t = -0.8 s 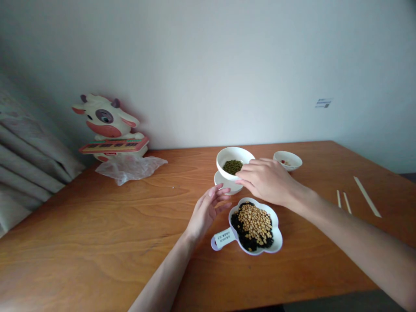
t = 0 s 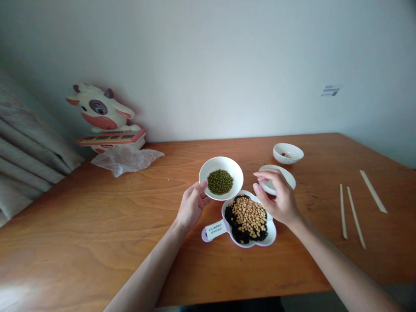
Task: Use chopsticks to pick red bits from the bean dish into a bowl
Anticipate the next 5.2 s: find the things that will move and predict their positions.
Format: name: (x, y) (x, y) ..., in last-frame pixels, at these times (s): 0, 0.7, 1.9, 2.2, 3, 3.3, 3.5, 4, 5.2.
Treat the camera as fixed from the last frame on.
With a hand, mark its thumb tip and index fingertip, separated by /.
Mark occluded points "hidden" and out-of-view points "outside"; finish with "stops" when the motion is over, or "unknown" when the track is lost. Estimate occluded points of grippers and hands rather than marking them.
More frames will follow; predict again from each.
white bowl (mung beans): (221, 179) (243, 192) (250, 204) (249, 212) (251, 217) (251, 217) (252, 219) (250, 223) hidden
left hand: (206, 181)/(215, 180) (216, 187)/(228, 191) (224, 191)/(222, 207) (225, 191)/(229, 203) (224, 192)/(229, 201) stops
right hand: (256, 186)/(255, 176) (250, 190)/(243, 181) (258, 203)/(250, 183) (257, 216)/(249, 191) (267, 229)/(255, 198) (268, 231)/(256, 198) (270, 234)/(258, 202) (268, 235)/(260, 206) unknown

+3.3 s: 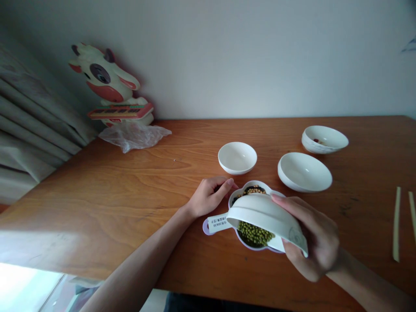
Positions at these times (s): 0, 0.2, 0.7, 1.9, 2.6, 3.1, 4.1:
white bowl (mung beans): (267, 222) (268, 225) (266, 229) hidden (271, 181) (257, 182) (199, 153)
left hand: (234, 180)/(238, 191) (234, 180)/(238, 191) (233, 181)/(238, 190) (234, 179)/(239, 189) (235, 188)/(238, 160) (229, 187)/(234, 164) (193, 159)/(193, 160)
right hand: (286, 237)/(278, 198) (288, 241)/(280, 203) (285, 243)/(284, 211) unknown

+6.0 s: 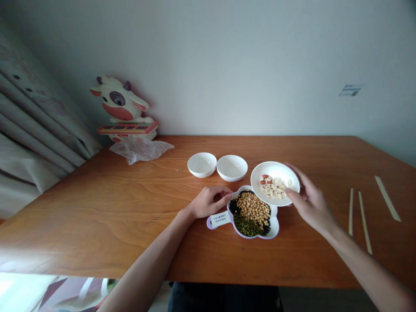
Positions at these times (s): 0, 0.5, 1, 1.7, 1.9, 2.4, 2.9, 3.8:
white bowl (pale seeds and red bits): (275, 184) (270, 186) (263, 189) (266, 186) (281, 172) (309, 152) (303, 161) hidden
left hand: (233, 196)/(233, 197) (233, 197)/(233, 197) (233, 197)/(234, 198) (234, 197)/(235, 198) (233, 197)/(234, 197) (216, 182)/(219, 173) (215, 183)/(219, 173) (222, 178)/(222, 173)
right hand: (283, 187)/(284, 165) (277, 192)/(276, 167) (272, 200)/(265, 176) (277, 196)/(280, 175) (287, 177)/(292, 159) (315, 157)/(314, 156) (310, 158)/(308, 160) unknown

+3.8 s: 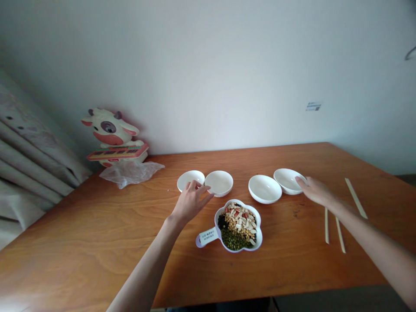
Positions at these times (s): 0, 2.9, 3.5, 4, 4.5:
pair of wooden chopsticks: (333, 229) (245, 311) outside (186, 214) (190, 188)
flower-shaped bean dish with handle: (239, 226) (239, 226) (239, 226) (239, 226) (228, 225)
left hand: (211, 194)/(211, 189) outside/(261, 300) (235, 289)/(253, 286) (189, 199)/(200, 208) (190, 181)/(199, 183)

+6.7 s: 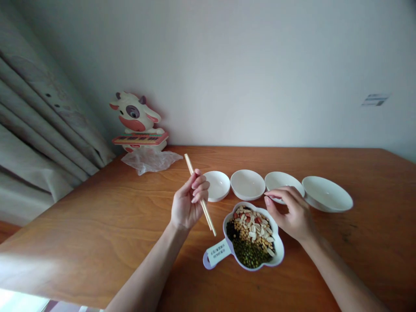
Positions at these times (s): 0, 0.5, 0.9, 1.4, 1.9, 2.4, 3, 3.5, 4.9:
pair of wooden chopsticks: (200, 195) (209, 195) (211, 196) (190, 192) (206, 197) (221, 209) (216, 211) (217, 208) (208, 210)
left hand: (197, 174)/(198, 174) (214, 194)/(217, 194) (217, 193)/(214, 199) (191, 184)/(209, 184) (202, 178)/(219, 201) (225, 195)/(236, 217) (224, 195)/(222, 221) (221, 193)/(222, 214) (225, 196)/(223, 214)
right hand: (267, 200)/(265, 197) (262, 196)/(261, 192) (263, 195)/(262, 191) (274, 192)/(270, 188) (274, 198)/(270, 193) (248, 218)/(244, 203) (254, 212)/(248, 206) (267, 192)/(250, 194) (287, 185)/(280, 184)

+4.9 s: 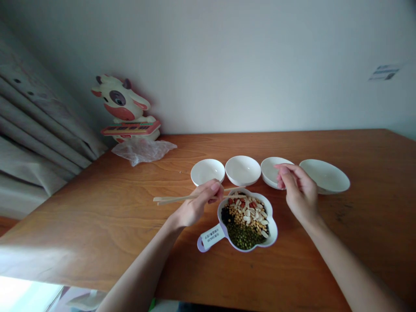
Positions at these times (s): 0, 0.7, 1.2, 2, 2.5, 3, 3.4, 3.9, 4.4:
pair of wooden chopsticks: (200, 197) (204, 195) (206, 197) (203, 195) (203, 203) (202, 206) (207, 203) (207, 207) (211, 205)
left hand: (217, 182)/(217, 200) (219, 179)/(218, 204) (221, 182)/(225, 207) (220, 182)/(226, 207) (221, 190)/(223, 211) (226, 196)/(218, 210) (229, 195)/(220, 206) (232, 197)/(222, 210) (232, 197)/(225, 210)
right hand: (283, 168)/(275, 168) (295, 163)/(288, 163) (294, 163)/(287, 163) (291, 164)/(289, 163) (292, 164)/(289, 163) (290, 164)/(287, 165) (289, 165)/(286, 165) (288, 166)/(285, 165) (285, 167)/(282, 167)

